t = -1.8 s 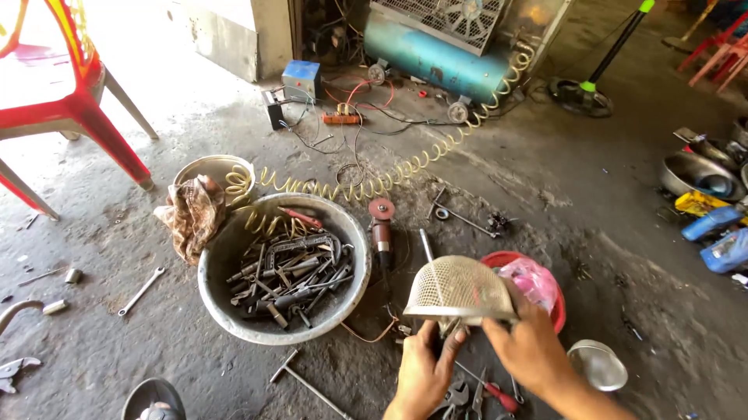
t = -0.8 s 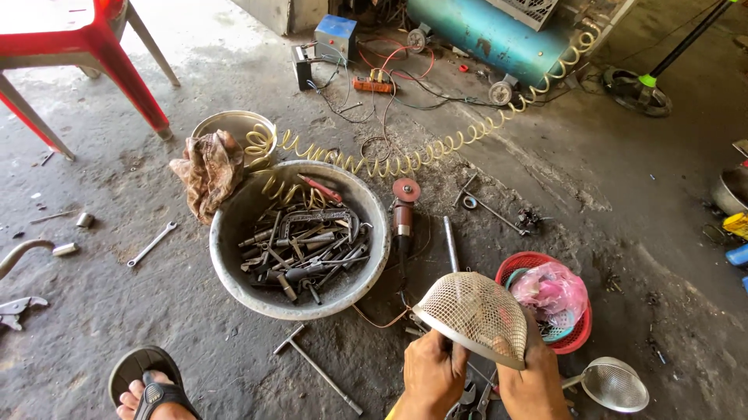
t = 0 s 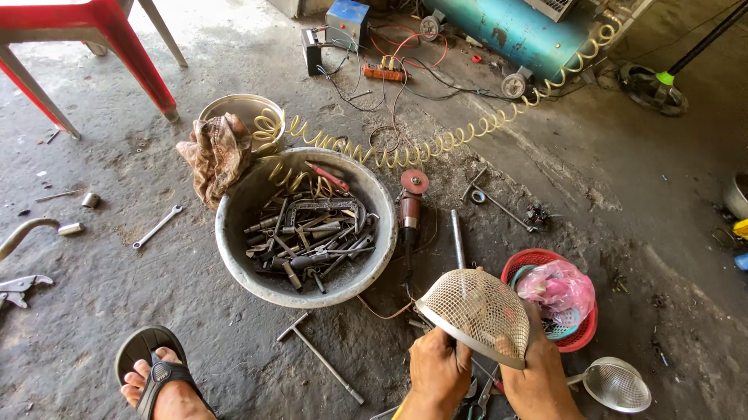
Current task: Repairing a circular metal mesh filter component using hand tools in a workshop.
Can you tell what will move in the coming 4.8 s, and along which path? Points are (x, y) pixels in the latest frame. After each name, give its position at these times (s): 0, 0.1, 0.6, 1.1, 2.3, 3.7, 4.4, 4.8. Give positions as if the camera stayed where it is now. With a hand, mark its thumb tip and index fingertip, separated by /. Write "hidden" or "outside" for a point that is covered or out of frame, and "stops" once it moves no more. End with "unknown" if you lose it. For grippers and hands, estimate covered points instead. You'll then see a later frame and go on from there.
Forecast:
dome-shaped metal mesh strainer basket: (473, 314) (474, 314) (484, 311) (470, 322) (488, 321) (509, 311) (462, 377) (388, 356)
wooden strainer handle with metal bracket: (403, 406) (403, 405) (402, 402) (402, 398) hidden (417, 390) (414, 359) (402, 353)
left hand: (474, 327)/(459, 337) (469, 328)/(462, 339) (477, 328)/(474, 329) (471, 329)/(458, 341) (482, 337)/(482, 330) (486, 353)/(486, 341) (464, 351)/(460, 334) (469, 347)/(465, 317)
right hand: (500, 332)/(510, 299) (501, 330)/(509, 298) (515, 325)/(524, 296) (496, 340)/(507, 307) (521, 328)/(525, 300) (546, 325)/(530, 329) (479, 392)/(478, 402) (510, 331)/(494, 335)

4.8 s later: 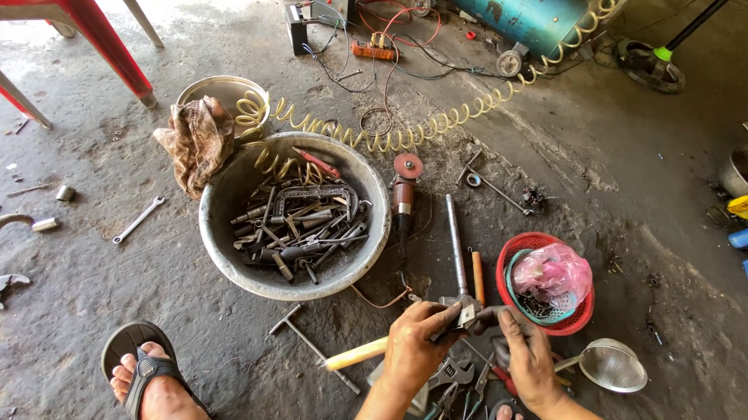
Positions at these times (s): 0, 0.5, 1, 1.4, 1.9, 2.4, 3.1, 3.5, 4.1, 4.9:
dome-shaped metal mesh strainer basket: (392, 383) (392, 383) (392, 383) (392, 383) (392, 383) (392, 383) (392, 383) (382, 321) (517, 269) (505, 266)
wooden strainer handle with metal bracket: (395, 342) (449, 334) (436, 368) (436, 369) (435, 368) (442, 370) (349, 340) (358, 342) (429, 350) (436, 348)
left hand: (463, 335)/(459, 305) (477, 343)/(465, 309) (473, 335)/(472, 325) (473, 335)/(468, 327) (472, 333)/(451, 321) (474, 336)/(459, 326) (366, 275)/(371, 267) (385, 287)/(384, 270) (463, 310)/(458, 286) (444, 305)/(460, 297)
right hand: (505, 316)/(488, 320) (484, 311)/(476, 307) (482, 307)/(478, 304) (484, 308)/(481, 302) (482, 309)/(470, 304) (486, 306)/(474, 304) (426, 360)/(430, 337) (423, 328)/(432, 323) (532, 274)/(535, 257) (510, 298)/(523, 246)

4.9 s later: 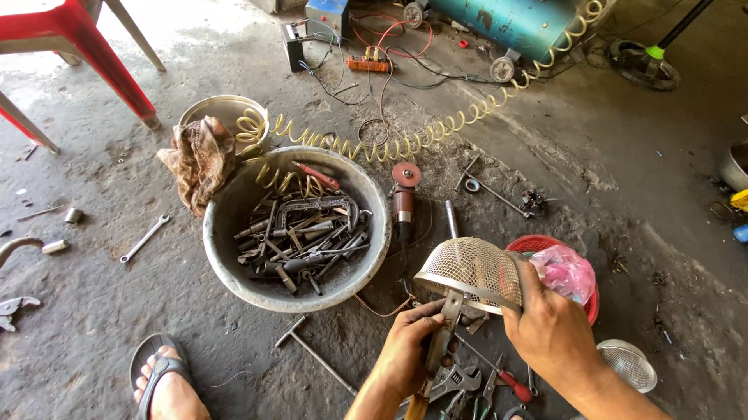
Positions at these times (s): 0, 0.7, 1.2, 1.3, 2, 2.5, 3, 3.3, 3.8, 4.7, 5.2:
dome-shaped metal mesh strainer basket: (471, 274) (470, 265) (525, 309) (526, 307) (538, 300) (524, 298) (480, 291) (507, 303) (493, 299) (455, 266) (451, 258)
wooden strainer handle with metal bracket: (434, 358) (437, 363) (456, 368) (458, 368) (489, 380) (468, 369) (435, 373) (452, 372) (471, 365) (457, 361) (454, 346)
left hand: (440, 314)/(457, 305) (450, 318)/(461, 306) (457, 326)/(473, 320) (460, 330)/(477, 324) (490, 349)/(512, 332) (466, 335)/(486, 332) (442, 333)/(459, 330) (444, 329)/(458, 322) (468, 331)/(476, 328) (469, 342)/(469, 311) (468, 331)/(469, 320)
right hand: (505, 305)/(515, 251) (516, 292)/(525, 251) (529, 282)/(524, 267) (530, 284)/(520, 270) (527, 283)/(503, 281) (520, 301)/(513, 284) (514, 304)/(499, 281) (514, 315)/(508, 294) (522, 290)/(514, 278) (512, 295)/(497, 287) (508, 292)/(502, 293)

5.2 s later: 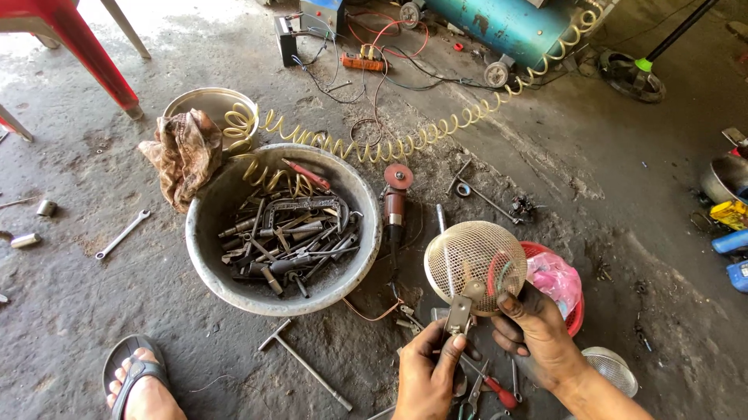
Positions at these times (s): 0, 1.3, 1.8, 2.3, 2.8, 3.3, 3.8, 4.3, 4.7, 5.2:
dome-shaped metal mesh strainer basket: (475, 267) (470, 260) (467, 261) (470, 263) (470, 271) (465, 278) (462, 280) (459, 280) (460, 273) (461, 273)
wooden strainer handle with metal bracket: (450, 350) (448, 351) (450, 348) (451, 350) (430, 364) (406, 376) (422, 379) (432, 371) (447, 357) (449, 357)
left hand: (464, 336)/(466, 324) (463, 338)/(450, 302) (464, 338)/(456, 291) (465, 341)/(450, 297) (456, 350)/(464, 314) (441, 357)/(451, 322) (441, 355)/(437, 303) (448, 354)/(451, 316) (459, 347)/(448, 313) (463, 347)/(451, 315)
right hand: (506, 297)/(498, 297) (512, 294)/(485, 293) (503, 294)/(495, 297) (501, 294)/(492, 303) (503, 299)/(501, 298) (488, 314)/(490, 302) (479, 326)/(481, 310) (479, 322)/(479, 315) (491, 309)/(480, 314) (497, 307)/(485, 308)

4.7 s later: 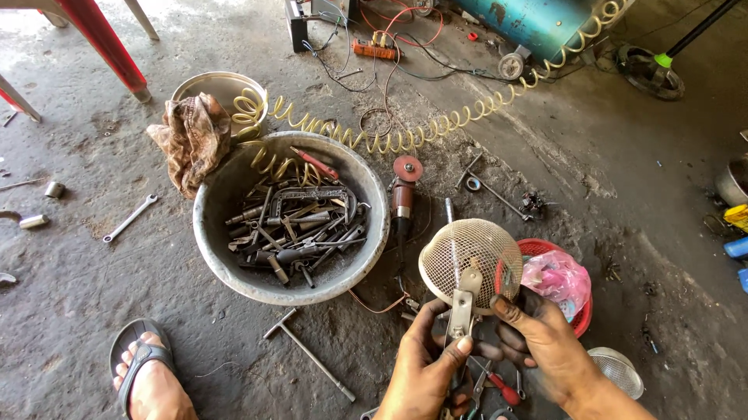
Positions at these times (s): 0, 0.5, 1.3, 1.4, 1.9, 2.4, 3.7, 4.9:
dome-shaped metal mesh strainer basket: (471, 265) (472, 265) (458, 275) (455, 277) (456, 284) (477, 350) (479, 345) (455, 301)
wooden strainer handle with metal bracket: (456, 348) (458, 348) (445, 363) (444, 363) (442, 366) (460, 404) (486, 407) (473, 380)
left hand: (469, 338)/(458, 305) (473, 339)/(461, 307) (419, 304)/(447, 309) (421, 302)/(440, 302) (419, 309)/(448, 316) (445, 365)/(459, 358) (466, 369)/(474, 363) (465, 350)/(465, 335)
right hand: (501, 301)/(490, 306) (507, 300)/(495, 301) (483, 314)/(479, 307) (478, 316)/(476, 309) (480, 319)/(476, 312) (498, 382)/(493, 383) (523, 400)/(514, 382) (499, 378)/(504, 360)

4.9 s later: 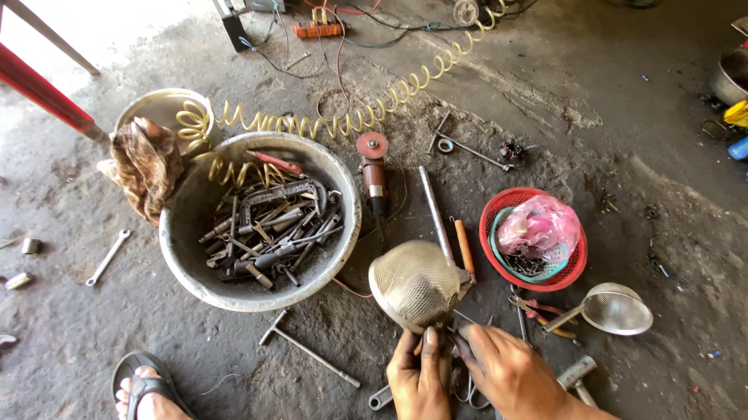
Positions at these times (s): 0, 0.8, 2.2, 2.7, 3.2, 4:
dome-shaped metal mesh strainer basket: (417, 285) (385, 253) (398, 267) (428, 294) (384, 273) (433, 314)
wooden strainer handle with metal bracket: (444, 362) (410, 329) (427, 324) (434, 360) (421, 328) hidden
left hand: (434, 332)/(434, 316) (404, 290)/(399, 275) (422, 300)/(416, 278) (436, 327)/(437, 309) (413, 306)/(404, 286) (440, 331)/(440, 308)
right hand: (469, 355)/(470, 337) (419, 287)/(414, 284) (442, 288)/(437, 276) (457, 309)/(449, 299) (439, 298)/(441, 295) (466, 326)/(452, 314)

